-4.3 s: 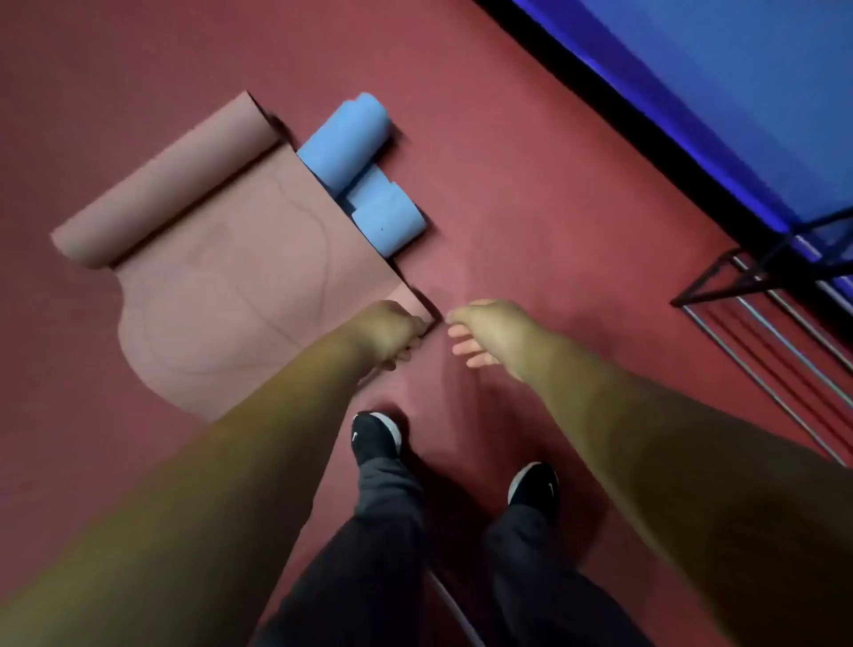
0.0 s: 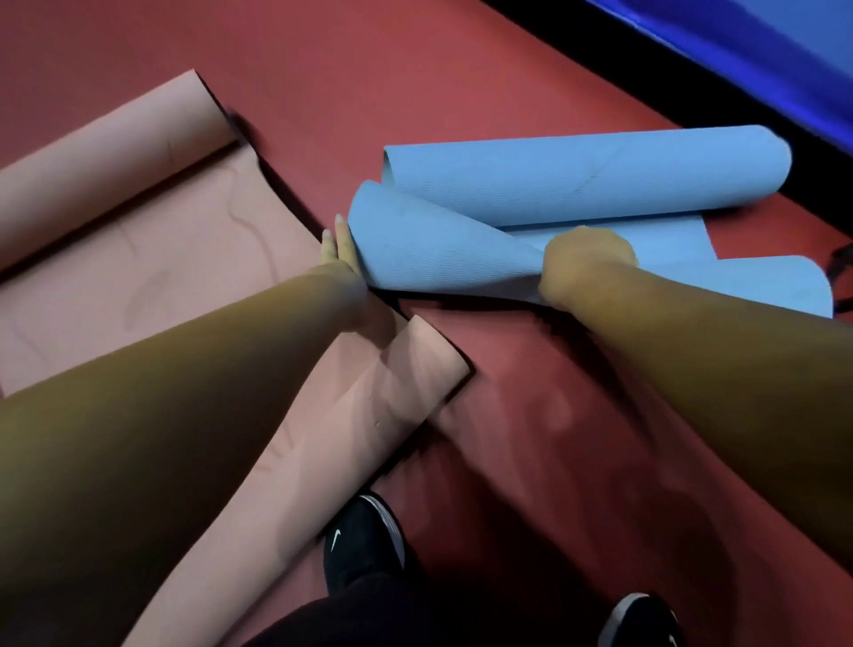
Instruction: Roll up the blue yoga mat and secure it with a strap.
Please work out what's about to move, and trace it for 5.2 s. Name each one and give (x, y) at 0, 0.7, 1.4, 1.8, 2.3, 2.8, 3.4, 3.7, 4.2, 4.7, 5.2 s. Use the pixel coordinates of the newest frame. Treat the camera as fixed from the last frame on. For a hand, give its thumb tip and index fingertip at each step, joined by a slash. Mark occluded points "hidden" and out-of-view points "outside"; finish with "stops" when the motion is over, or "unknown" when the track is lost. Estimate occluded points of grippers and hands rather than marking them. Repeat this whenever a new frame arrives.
blue yoga mat: (560, 220) (594, 330) (606, 269) (607, 292) (588, 331) (657, 384) outside outside hidden outside outside
left hand: (399, 308)/(343, 255) (505, 389)/(455, 332) (517, 331)/(522, 272) (540, 349)/(531, 339) (538, 442)/(510, 357) (534, 462)/(548, 409) outside/(548, 462) outside unknown
right hand: (563, 281)/(564, 272) (661, 420)/(653, 399) (626, 349)/(624, 302) (624, 350)/(618, 312) (626, 440)/(610, 366) (729, 506)/(699, 442) outside outside unknown

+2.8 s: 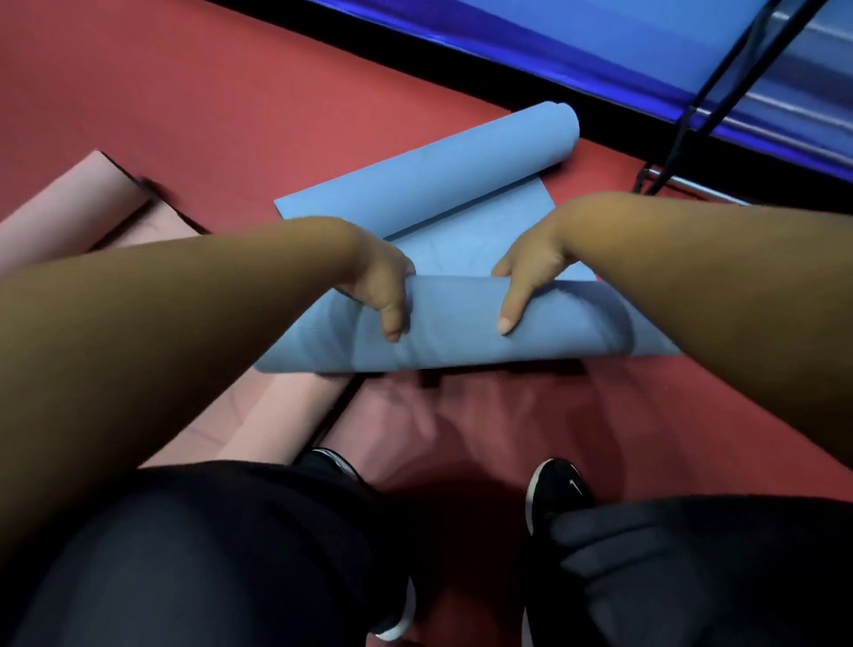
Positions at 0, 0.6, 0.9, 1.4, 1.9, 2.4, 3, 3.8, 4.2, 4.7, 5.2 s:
blue yoga mat: (453, 273) (416, 292) (419, 356) (417, 347) (427, 337) (447, 357) (397, 385) (405, 398) (419, 385) (413, 405) (419, 408)
left hand: (384, 343)/(397, 313) (275, 383)/(266, 257) (271, 447)/(285, 395) (214, 382)/(211, 365) (270, 389)/(269, 316) (355, 437)/(293, 368) (285, 502)/(238, 412) (245, 485)/(260, 412) (268, 434)/(264, 404) (305, 496)/(268, 406) (288, 452)/(308, 395)
right hand: (510, 334)/(505, 310) (495, 374)/(514, 282) (479, 440)/(515, 359) (505, 437)/(556, 303) (481, 426)/(589, 354) (540, 420)/(585, 398) (498, 454)/(529, 404) (516, 490)/(568, 424) (519, 445)/(515, 322) (515, 537)/(514, 422) (512, 509)/(518, 439)

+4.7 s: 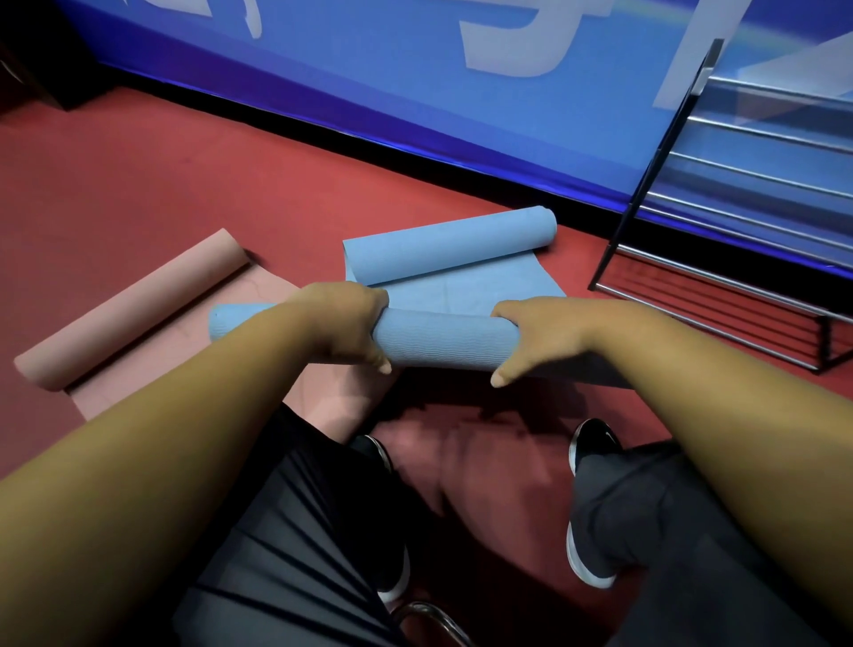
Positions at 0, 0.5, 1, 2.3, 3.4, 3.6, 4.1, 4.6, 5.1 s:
blue yoga mat: (446, 320) (450, 324) (451, 325) (457, 335) (435, 339) (439, 344) (448, 360) (451, 363) (460, 354)
left hand: (388, 369)/(372, 324) (381, 346)/(394, 315) (375, 357)/(388, 340) (386, 374)/(378, 326) (327, 373)/(291, 329) (334, 372)/(301, 345) (313, 397)/(319, 376) (348, 405)/(322, 368) (346, 385)/(342, 353)
right hand: (498, 382)/(499, 338) (498, 379)/(502, 348) (502, 379)/(508, 323) (533, 374)/(543, 345) (550, 386)/(563, 356) (563, 388)/(573, 371) (561, 413)/(564, 379) (556, 407)/(593, 366) (567, 386)/(549, 349)

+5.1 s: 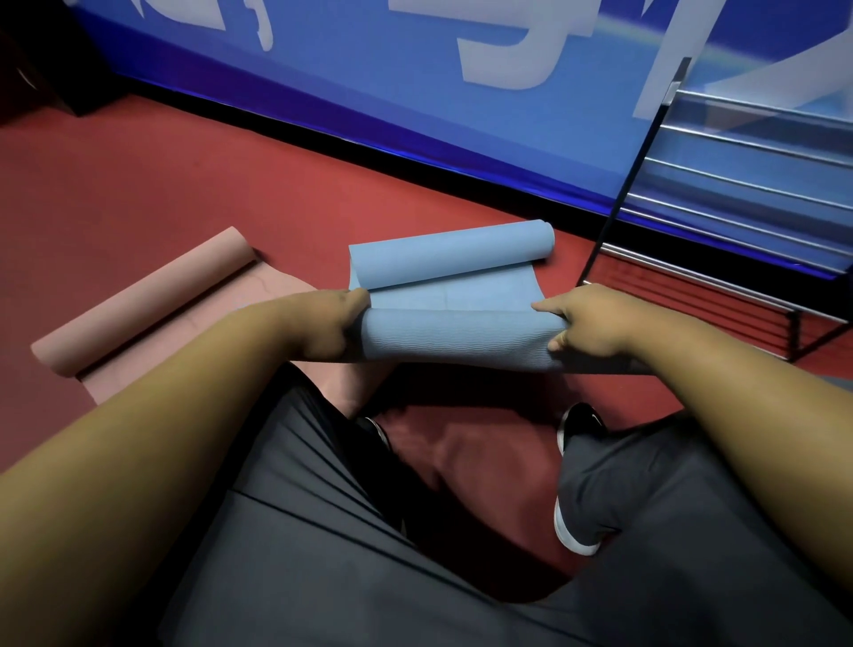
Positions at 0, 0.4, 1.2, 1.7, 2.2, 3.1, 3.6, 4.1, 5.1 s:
left hand: (354, 349)/(351, 320) (374, 364)/(361, 320) (375, 334)/(371, 304) (382, 352)/(375, 322) (384, 349)/(376, 328) (382, 349)/(380, 316) (388, 342)/(389, 315) (396, 342)/(390, 315) (401, 341)/(402, 293)
right hand: (549, 350)/(534, 320) (547, 386)/(547, 326) (533, 345)/(518, 306) (537, 385)/(536, 325) (531, 370)/(549, 336) (536, 369)/(539, 322) (525, 355)/(527, 306) (522, 367)/(518, 300) (502, 348)/(510, 318)

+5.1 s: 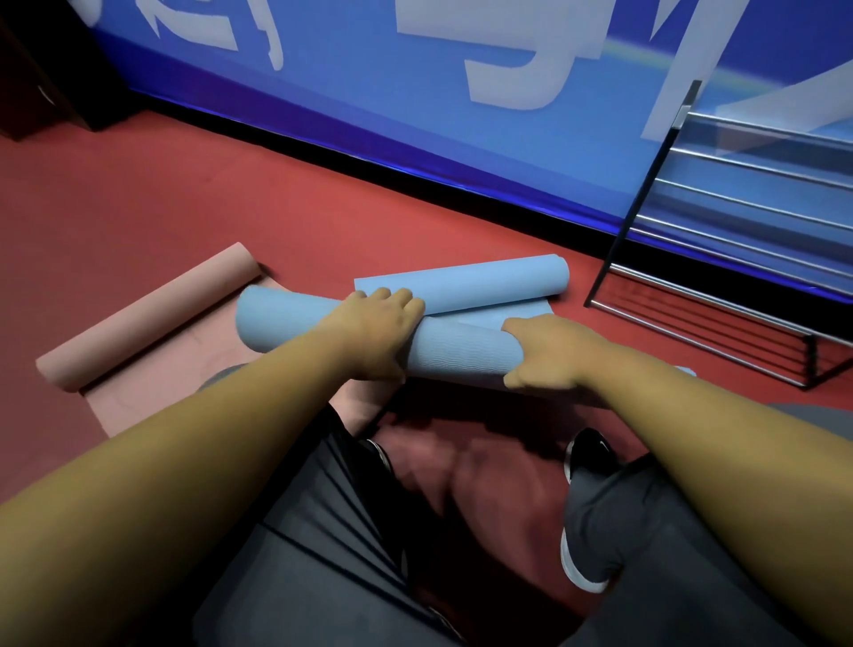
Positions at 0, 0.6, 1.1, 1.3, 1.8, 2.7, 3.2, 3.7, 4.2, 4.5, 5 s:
blue yoga mat: (461, 344) (461, 341) (464, 339) (467, 336) (469, 337) (470, 340) (472, 335) (472, 321) (471, 328) (474, 333) (481, 331)
left hand: (403, 371)/(404, 321) (405, 367)/(407, 320) (412, 370)/(412, 321) (412, 346)/(413, 313) (421, 377)/(418, 322) (423, 366)/(419, 324) (421, 361)/(420, 303) (417, 346)/(416, 307) (432, 350)/(425, 308) (438, 362)/(431, 319) (440, 348)/(444, 307)
right hand: (507, 380)/(515, 349) (501, 373)/(506, 342) (500, 368)/(504, 332) (498, 366)/(500, 331) (502, 371)/(506, 331) (504, 377)/(508, 320) (505, 370)/(520, 320) (502, 352)/(502, 278) (506, 354)/(510, 295) (500, 367)/(489, 293) (506, 360)/(514, 297)

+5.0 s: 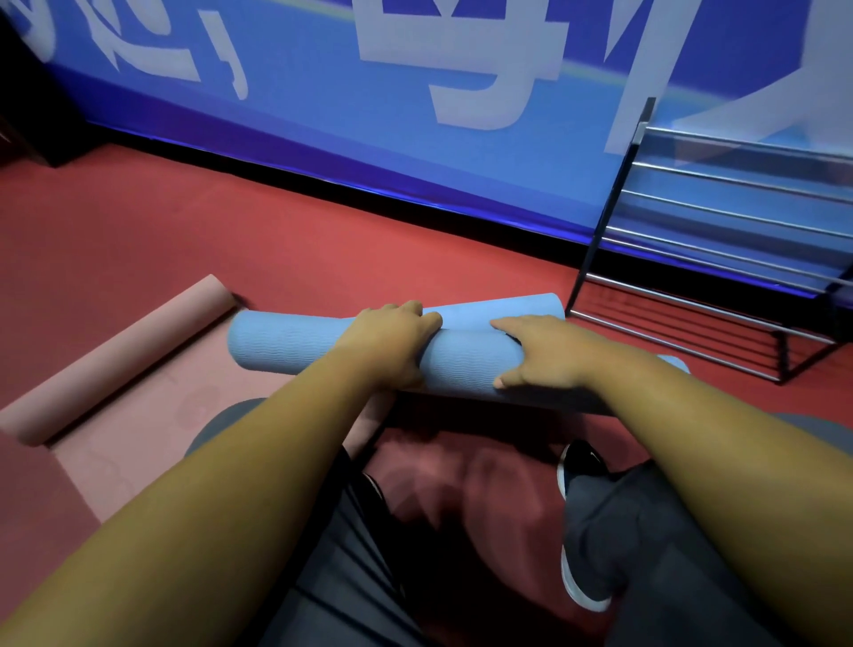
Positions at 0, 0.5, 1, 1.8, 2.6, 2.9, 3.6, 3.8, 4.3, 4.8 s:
blue yoga mat: (464, 358) (461, 355) (459, 360) (470, 351) (475, 359) (475, 354) (500, 363) (501, 371) (555, 386) (645, 407)
left hand: (423, 379)/(425, 335) (423, 396)/(417, 331) (424, 391)/(418, 349) (442, 379)/(438, 302) (443, 390)/(435, 325) (435, 371)/(432, 324) (469, 399)/(461, 322) (468, 400)/(462, 327) (519, 400)/(511, 336) (606, 405)/(610, 341)
right hand: (491, 387)/(494, 320) (498, 384)/(497, 305) (496, 398)/(479, 331) (500, 382)/(491, 303) (503, 393)/(506, 344) (502, 386)/(498, 317) (518, 401)/(519, 354) (521, 404)/(523, 365) (568, 412)/(570, 370) (657, 430)/(664, 380)

